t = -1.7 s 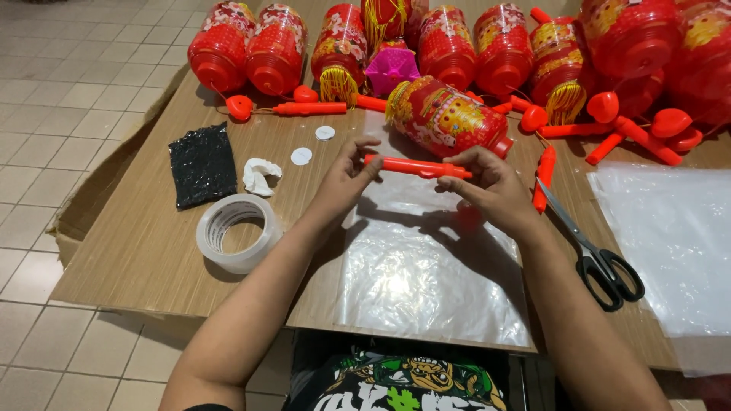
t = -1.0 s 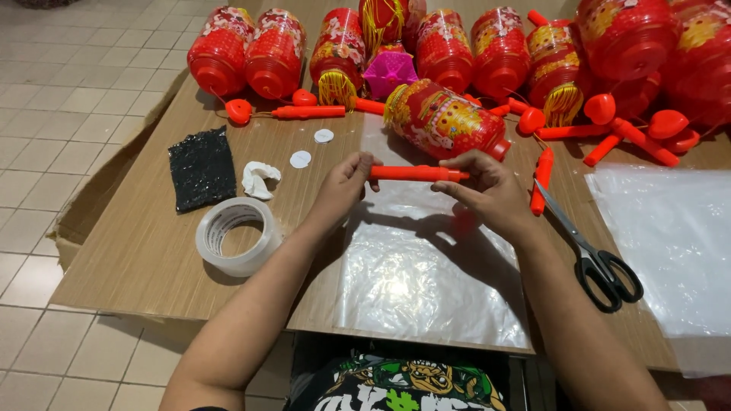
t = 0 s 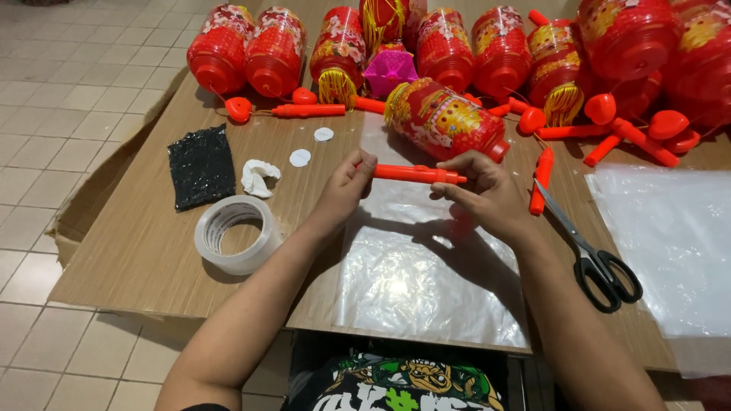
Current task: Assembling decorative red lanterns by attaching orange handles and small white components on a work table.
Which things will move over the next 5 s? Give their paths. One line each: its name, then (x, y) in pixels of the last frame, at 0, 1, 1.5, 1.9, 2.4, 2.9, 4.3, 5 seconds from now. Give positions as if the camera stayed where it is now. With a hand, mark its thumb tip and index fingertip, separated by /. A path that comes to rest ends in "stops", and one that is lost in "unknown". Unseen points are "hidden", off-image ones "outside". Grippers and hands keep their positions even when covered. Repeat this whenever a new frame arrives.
red lantern with gold tassel: (445, 120) (445, 120) (445, 120) (445, 120) (441, 131) (452, 149) (467, 156) (470, 141)
orange handle tube: (405, 174) (402, 198) (400, 198) (396, 179) (472, 106) (427, 68) (356, 150) (347, 146)
orange handle cap: (451, 177) (437, 187) (433, 188) (433, 159) (516, 76) hidden (362, 98) (353, 92)
red heart ornament: hidden hidden hidden (466, 174) (493, 118) (479, 33) (436, 79) (417, 99)
left hand: (372, 157)/(375, 174) (405, 201)/(406, 202) (406, 201)/(400, 204) (400, 181)/(398, 189) (461, 113)/(457, 127) (426, 44)/(454, 63) (346, 133)/(369, 141) (336, 129)/(359, 138)
right hand: (435, 195)/(438, 169) (426, 203)/(421, 177) (423, 206)/(419, 179) (514, 147)/(508, 128) (444, 191)/(482, 130) (436, 196)/(480, 121) (492, 145)/(469, 131) (441, 182)/(508, 116)

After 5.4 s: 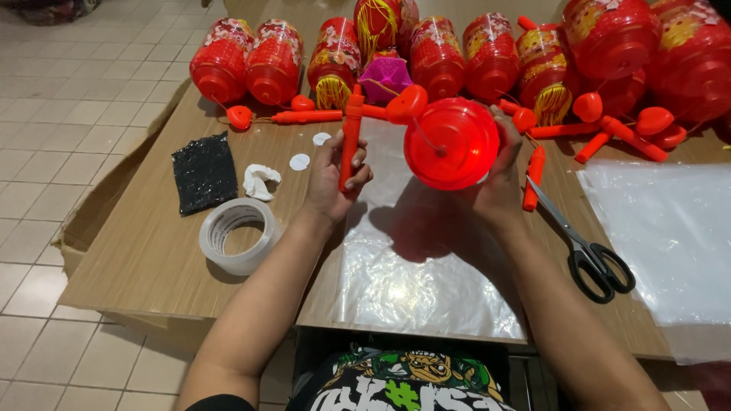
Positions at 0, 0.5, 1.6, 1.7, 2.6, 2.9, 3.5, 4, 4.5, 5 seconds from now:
orange handle tube: (349, 151) (367, 163) (367, 170) (367, 168) (399, 171) (418, 191) (428, 201) (430, 198) (425, 198) (406, 219)
orange handle cap: (356, 99) (383, 118) (382, 127) (381, 126) (423, 145) (452, 175) (466, 175) (465, 173) (460, 176) (456, 183)
red heart ornament: (408, 104) (420, 93) (423, 93) (427, 86) (402, 133) (418, 146) (439, 171) stops
left hand: (339, 132)/(362, 142) (354, 135)/(385, 160) (365, 141)/(383, 167) (365, 139)/(384, 165) (403, 190)/(402, 174) (410, 209)/(415, 193) (441, 219)/(439, 203) (447, 205)/(444, 192) (438, 206)/(433, 188) (428, 206)/(441, 207)
right hand: (438, 171)/(495, 113) (479, 133)/(444, 128) (481, 127)/(451, 130) (470, 132)/(462, 124) (445, 168)/(451, 137) (436, 173)/(438, 195) (442, 166)/(450, 205) (444, 162)/(449, 205) (432, 160)/(445, 201) (418, 170)/(428, 213)

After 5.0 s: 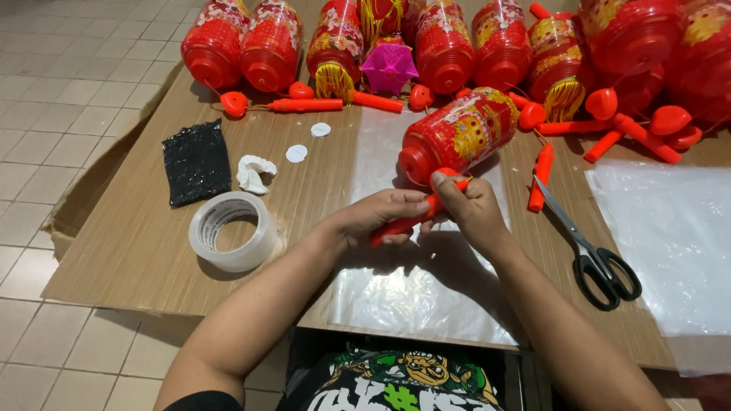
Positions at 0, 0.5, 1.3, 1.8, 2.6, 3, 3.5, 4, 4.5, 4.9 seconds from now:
orange handle tube: (405, 221) (422, 202) (423, 204) (407, 224) (410, 226) (411, 224) (400, 197) (405, 184) (422, 179) (419, 172)
orange handle cap: (460, 185) (458, 181) (457, 181) (459, 182) (460, 179) (459, 178) (444, 190) (389, 247) stops
blue and white battery: hidden hidden hidden hidden hidden hidden (417, 157) (419, 170) (411, 164) (393, 155)
left hand: (429, 207)/(442, 208) (438, 209)/(429, 195) (441, 211)/(432, 198) (437, 199)/(441, 209) (441, 203)/(434, 198) (437, 194)/(442, 201) (409, 167)/(421, 165) (428, 190)/(421, 163) (417, 167)/(422, 152) (395, 148)/(398, 141)
right hand: (420, 171)/(429, 217) (434, 165)/(441, 210) (438, 168)/(444, 208) (438, 171)/(443, 209) (438, 168)/(443, 208) (435, 164)/(438, 206) (430, 178)/(453, 210) (428, 208)/(447, 205) (422, 203)/(417, 184) (426, 198)/(417, 180)

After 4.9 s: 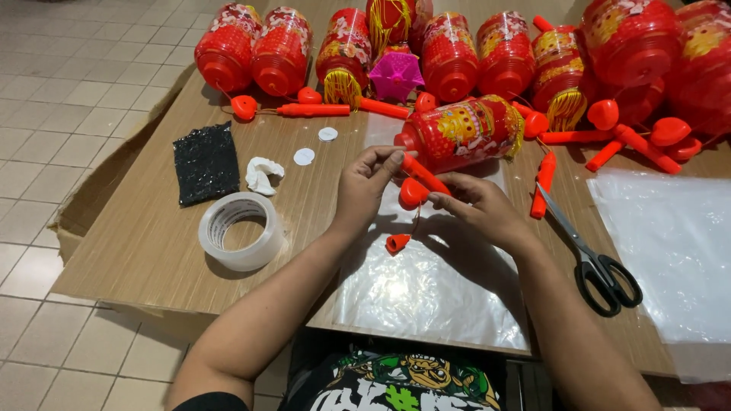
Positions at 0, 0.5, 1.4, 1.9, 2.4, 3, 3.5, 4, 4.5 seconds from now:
orange handle tube: (426, 176) (434, 174) (440, 186) (432, 192) (440, 188) (440, 172) (464, 187) (432, 227) (432, 227)
blue and white battery: (401, 159) (359, 165) (408, 201) (409, 205) (411, 204) (403, 202) (391, 199) (394, 205) (422, 192)
blue and white battery: hidden hidden hidden hidden hidden (417, 209) (409, 200) (399, 191) (388, 179)
left hand: (403, 152)/(406, 145) (350, 147)/(366, 154) (411, 181)/(423, 194) (415, 176)/(426, 192) (417, 177)/(428, 194) (410, 178)/(432, 200) (399, 164)/(408, 181) (399, 160)/(404, 175) (401, 163)/(408, 173)
right hand: (432, 201)/(424, 183) (443, 189)/(443, 165) (439, 178)/(440, 163) (421, 181)/(430, 171) (450, 168)/(448, 160) (447, 160)/(453, 155) (470, 148)/(477, 162) (422, 187)/(428, 176) (422, 206)/(422, 174)

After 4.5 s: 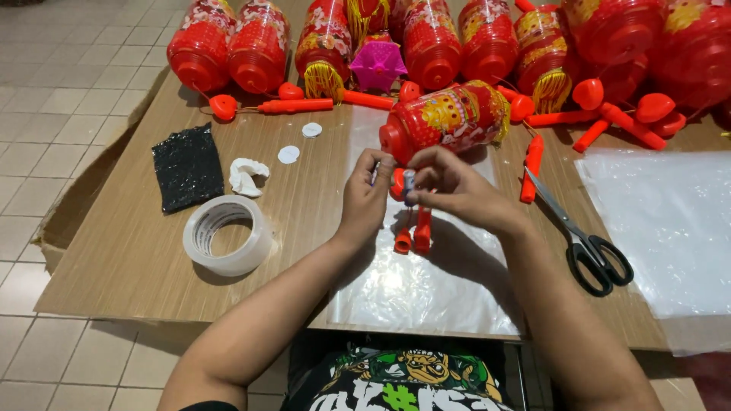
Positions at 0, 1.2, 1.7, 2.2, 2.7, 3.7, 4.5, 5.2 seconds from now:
orange handle tube: (424, 223) (424, 223) (424, 223) (424, 223) (424, 223) (424, 223) (424, 217) (434, 192)
orange handle cap: (403, 241) (403, 241) (403, 241) (403, 241) (403, 241) (403, 241) (405, 240) (389, 185)
red heart ornament: (399, 184) (399, 184) (399, 184) (399, 184) (399, 184) (399, 184) (399, 184) (369, 155)
blue and white battery: (410, 185) (559, 133) (552, 141) stops
blue and white battery: (375, 174) (404, 180) (408, 181) (413, 184) (563, 96) (569, 142) (559, 146) (559, 146)
left hand: (387, 156)/(395, 166) (413, 174)/(408, 161) (425, 186)/(416, 169) (417, 189)/(421, 178) (424, 191)/(420, 172) (419, 185)/(415, 171) (396, 247)/(412, 239) (391, 195)/(385, 183)
right hand: (411, 199)/(409, 166) (547, 143)/(560, 132) (561, 122)/(588, 109) (414, 184)/(410, 171) (557, 102)/(579, 87) (558, 147)/(582, 129) (436, 224)/(420, 205) (432, 207)/(429, 192)

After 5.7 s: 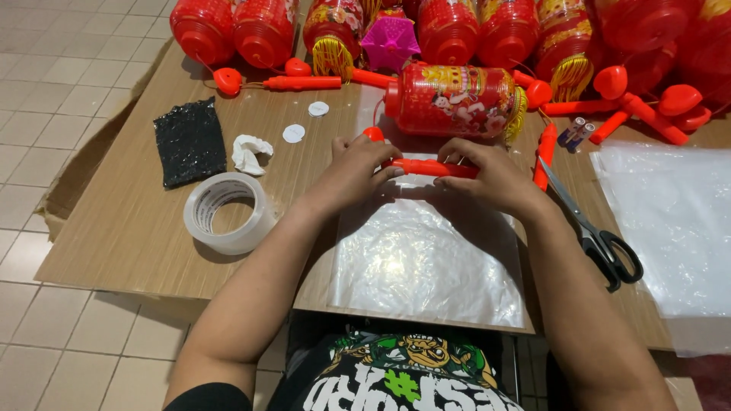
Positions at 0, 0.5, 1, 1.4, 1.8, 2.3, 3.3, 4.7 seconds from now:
orange handle cap: (396, 166) (397, 165) (396, 163) (399, 159) (399, 156) (398, 153) (400, 151) (408, 155)
left hand: (402, 173)/(399, 162) (403, 171)/(401, 162) (404, 172)/(402, 159) (409, 171)/(405, 155) (409, 169)/(404, 152) (410, 166)/(406, 148) (410, 163)/(407, 145) (413, 165)/(413, 146)
right hand: (444, 184)/(437, 161) (447, 184)/(437, 162) (440, 181)/(432, 165) (444, 169)/(432, 174) (443, 174)/(439, 159) (445, 176)/(444, 155) (451, 154)/(448, 174) (457, 138)/(466, 176)

